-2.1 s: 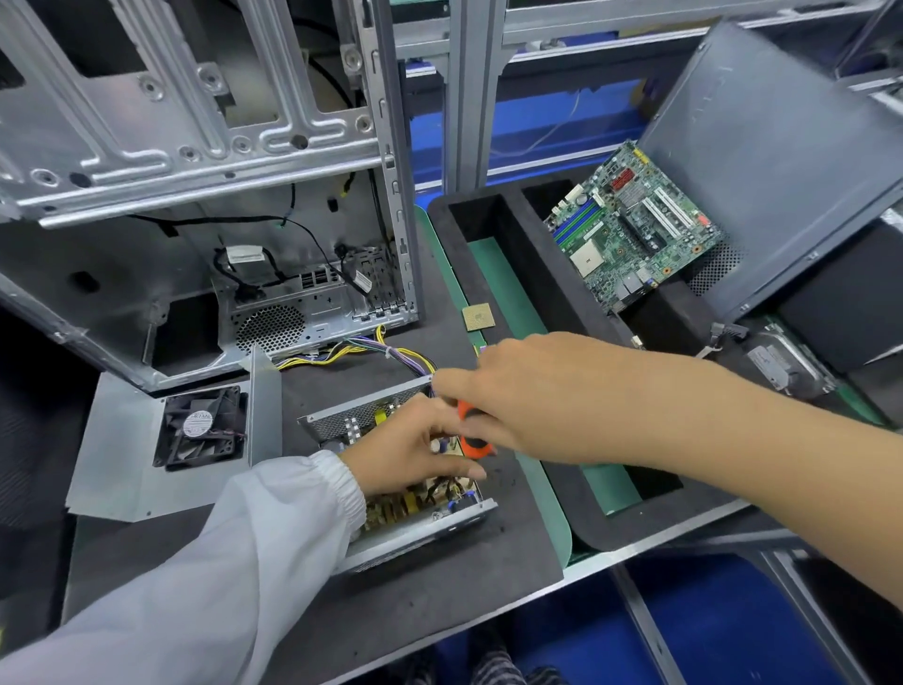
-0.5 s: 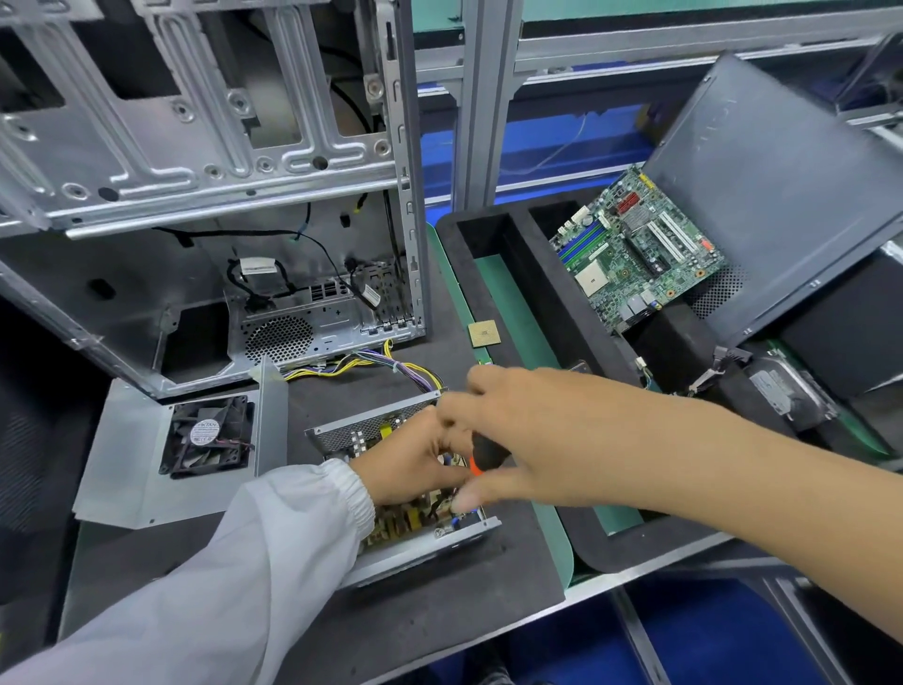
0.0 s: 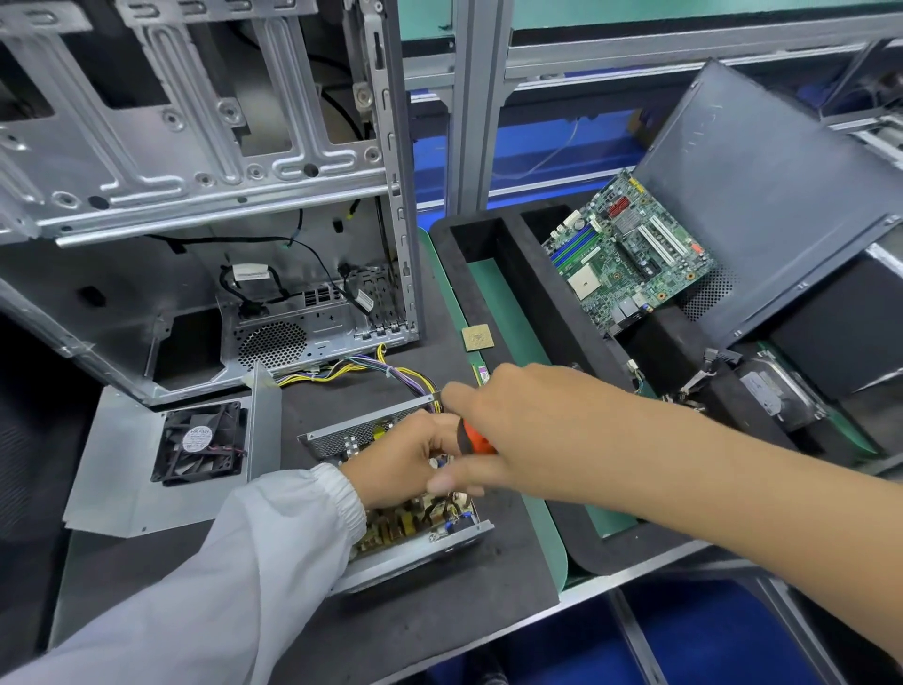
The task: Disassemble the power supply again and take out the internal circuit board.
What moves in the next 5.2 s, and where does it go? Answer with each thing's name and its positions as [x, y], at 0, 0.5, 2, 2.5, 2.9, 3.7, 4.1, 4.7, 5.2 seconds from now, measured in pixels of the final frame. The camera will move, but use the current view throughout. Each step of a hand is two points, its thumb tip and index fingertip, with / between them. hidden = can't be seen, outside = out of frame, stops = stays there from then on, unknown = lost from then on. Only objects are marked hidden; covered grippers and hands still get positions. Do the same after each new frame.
orange and black screwdriver: [474, 443] [468, 453] [546, 367] [564, 381] [555, 382] [549, 387] [534, 401] [483, 429] [492, 434]
left hand: [481, 480]/[479, 477] [477, 480]/[474, 459] [482, 474]/[476, 466] [462, 475]/[469, 472] [471, 471]/[471, 480] [468, 481]/[467, 479] [489, 449]/[465, 456] [373, 368]/[376, 378] [402, 357]/[391, 398]
right hand: [442, 472]/[468, 421] [442, 434]/[443, 403] [557, 280]/[582, 307] [573, 303]/[593, 326] [559, 303]/[574, 323] [545, 309]/[561, 327] [522, 325]/[547, 345] [400, 381]/[412, 392] [423, 387]/[438, 383]

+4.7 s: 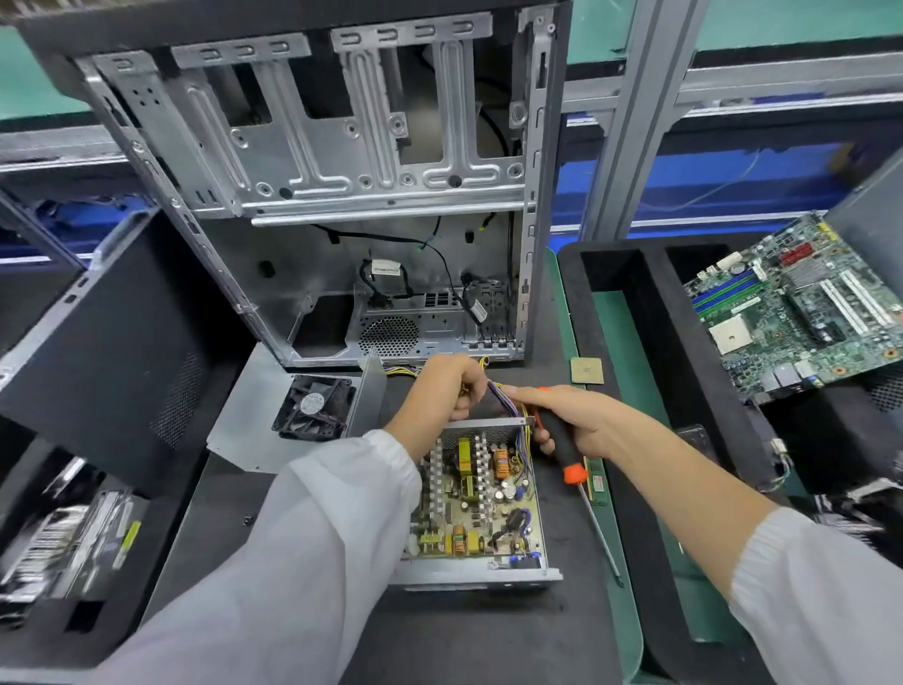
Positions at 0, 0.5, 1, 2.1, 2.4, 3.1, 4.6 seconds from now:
orange and black screwdriver: [573, 470] [582, 478] [595, 499] [517, 460] [581, 465] [600, 417] [567, 397]
left hand: [472, 378]/[473, 388] [503, 374]/[484, 411] [483, 368]/[480, 373] [484, 470]/[478, 433] [483, 407]/[446, 439] [467, 406]/[434, 430] [465, 398]/[432, 425]
right hand: [496, 397]/[505, 411] [518, 409]/[534, 409] [541, 410]/[552, 423] [491, 456]/[460, 430] [534, 417]/[514, 406] [564, 393]/[602, 394] [534, 368]/[572, 363]

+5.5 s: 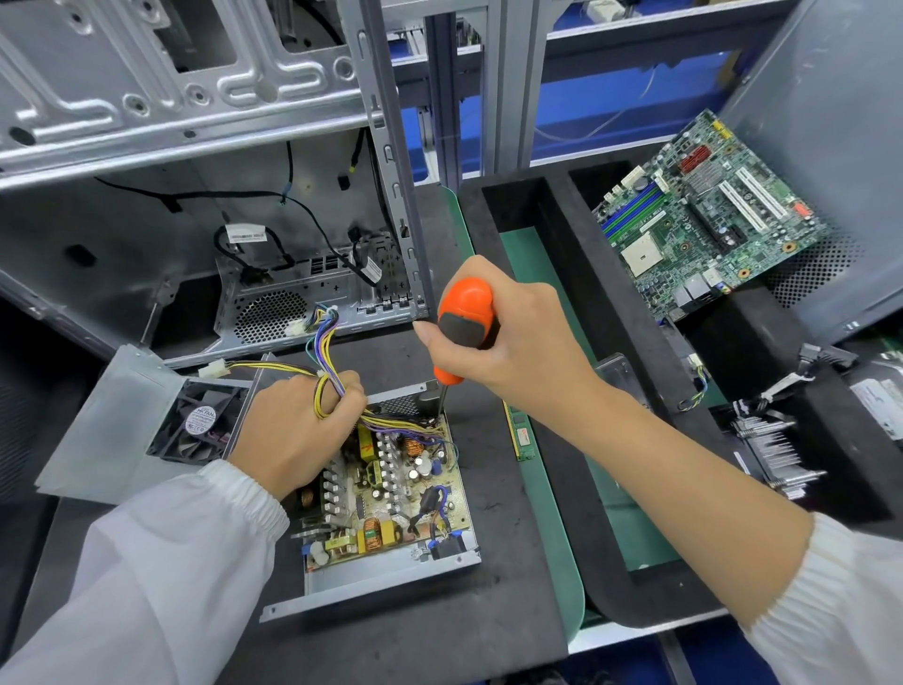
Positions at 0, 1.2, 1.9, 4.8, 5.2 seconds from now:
orange and black screwdriver: [454, 349] [426, 345] [430, 349] hidden [438, 378]
left hand: [356, 380]/[323, 424] [364, 380]/[329, 419] [436, 388]/[439, 354] [431, 396]/[431, 366] [439, 383]/[442, 347]
right hand: [413, 323]/[453, 309] [385, 357]/[402, 297] [357, 344]/[392, 325] unknown

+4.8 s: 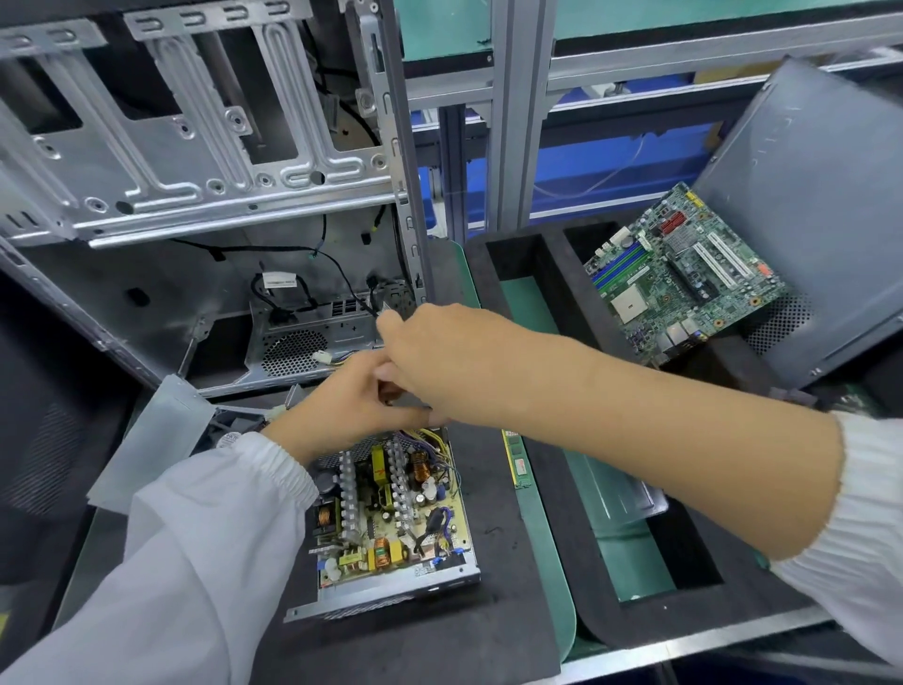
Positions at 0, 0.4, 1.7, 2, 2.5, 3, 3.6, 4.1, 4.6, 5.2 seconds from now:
orange and black screwdriver: hidden [446, 407] [422, 374] [446, 383] [473, 368] [524, 337] [527, 295] [514, 370] [504, 427] [413, 523]
power supply circuit board: [388, 508] [388, 508] [388, 508] [388, 508] [388, 508] [388, 508] [388, 508] [388, 508] [388, 508] [371, 516]
power supply metal base housing: [387, 525] [387, 525] [387, 525] [387, 525] [387, 525] [387, 525] [387, 525] [387, 525] [387, 525] [379, 544]
left hand: [440, 424]/[440, 397] [447, 412]/[451, 381] [459, 419]/[441, 394] [428, 429]/[410, 416] [422, 429]/[396, 425] [448, 417]/[438, 396] [445, 408]/[427, 431] [145, 535]/[163, 531] [116, 613]/[137, 574] [186, 554]/[192, 534]

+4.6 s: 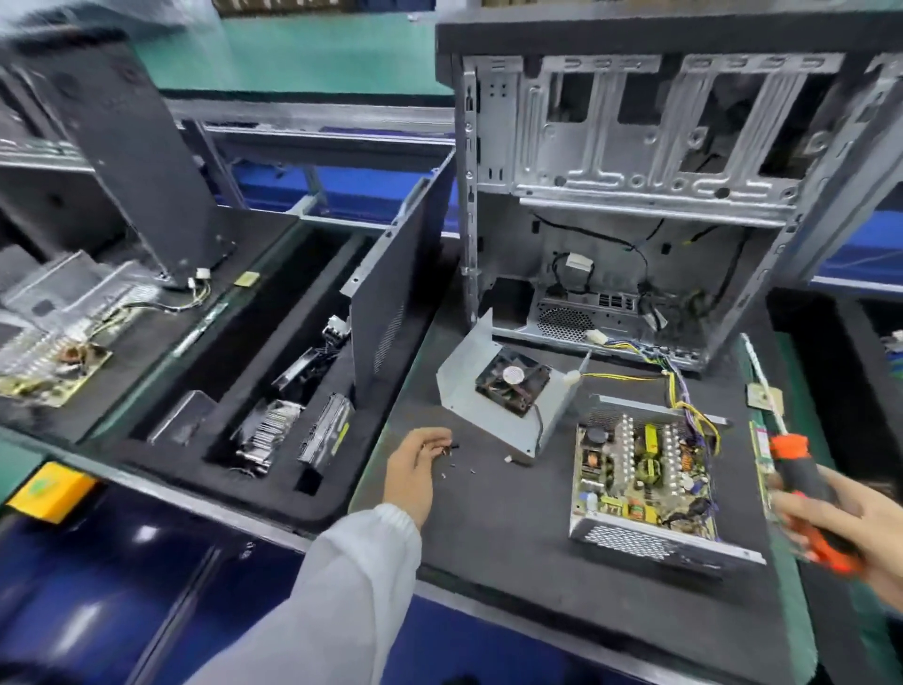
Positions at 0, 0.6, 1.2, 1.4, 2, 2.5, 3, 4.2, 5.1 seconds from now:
orange and black screwdriver: [793, 459] [712, 497] [722, 447] [713, 441] [661, 430] [692, 390] [605, 361] [599, 363] [621, 400]
power supply circuit board: [645, 473] [644, 477] [666, 426] [669, 413] [696, 426] [668, 438] [666, 432] [660, 429] [667, 438]
power supply metal base housing: [648, 494] [640, 502] [660, 451] [662, 437] [682, 430] [668, 438] [660, 435] stops
left hand: [421, 457]/[449, 437] [499, 439]/[510, 426] [590, 391]/[570, 402] [608, 390]/[579, 415] [638, 407]/[620, 397] [610, 411]/[614, 346] [624, 320]/[640, 331] [610, 381]/[590, 390] [648, 450]/[603, 414]
right hand: [769, 533]/[765, 512] [695, 564]/[727, 552] [693, 483]/[743, 477] [692, 468]/[736, 466] [632, 452]/[646, 467] [690, 427]/[682, 413] [683, 366]/[670, 374] [668, 387]/[679, 390] [659, 399]/[661, 390]

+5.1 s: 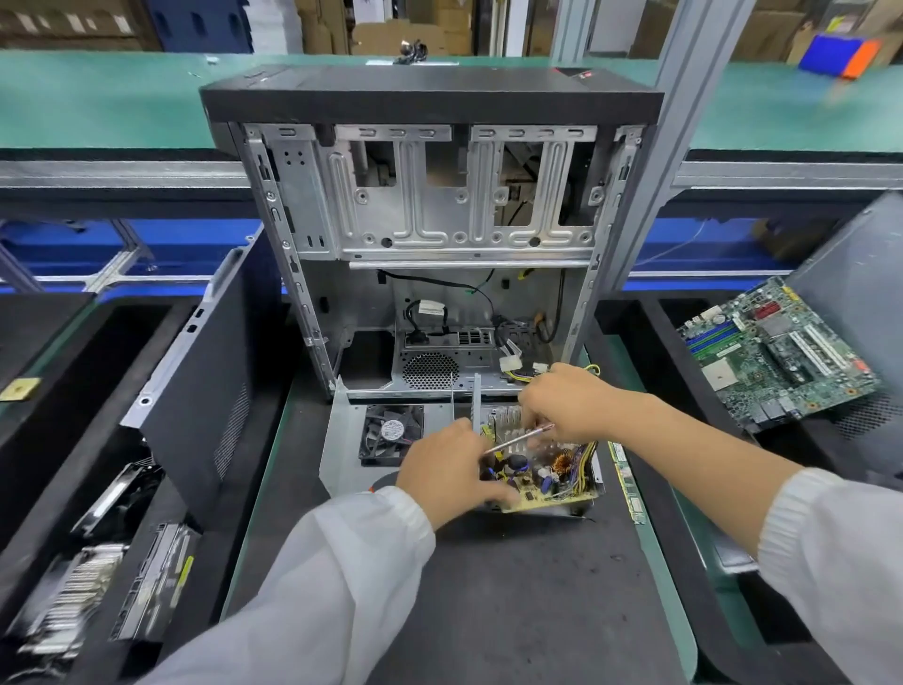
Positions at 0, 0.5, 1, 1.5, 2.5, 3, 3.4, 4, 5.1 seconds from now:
orange and black screwdriver: [491, 451] [492, 446] [484, 460] [478, 462] [450, 422] [458, 422] [443, 409] [448, 423] [353, 429]
power supply circuit board: [542, 468] [542, 464] [546, 469] [549, 470] [554, 456] [553, 447] [542, 424] [587, 429] [452, 397]
left hand: [524, 497]/[478, 469] [515, 483]/[480, 474] [500, 505]/[501, 477] [513, 488]/[497, 490] [481, 449]/[468, 436] [490, 459]/[469, 466] [468, 431]/[457, 463] [482, 453]/[452, 460] [403, 361]/[403, 392]
right hand: [525, 437]/[526, 425] [519, 439]/[524, 424] [523, 445]/[524, 430] [526, 447]/[533, 437] [556, 431]/[552, 422] [559, 420]/[556, 403] [551, 410]/[547, 396] [607, 424]/[603, 409] [469, 370]/[462, 360]

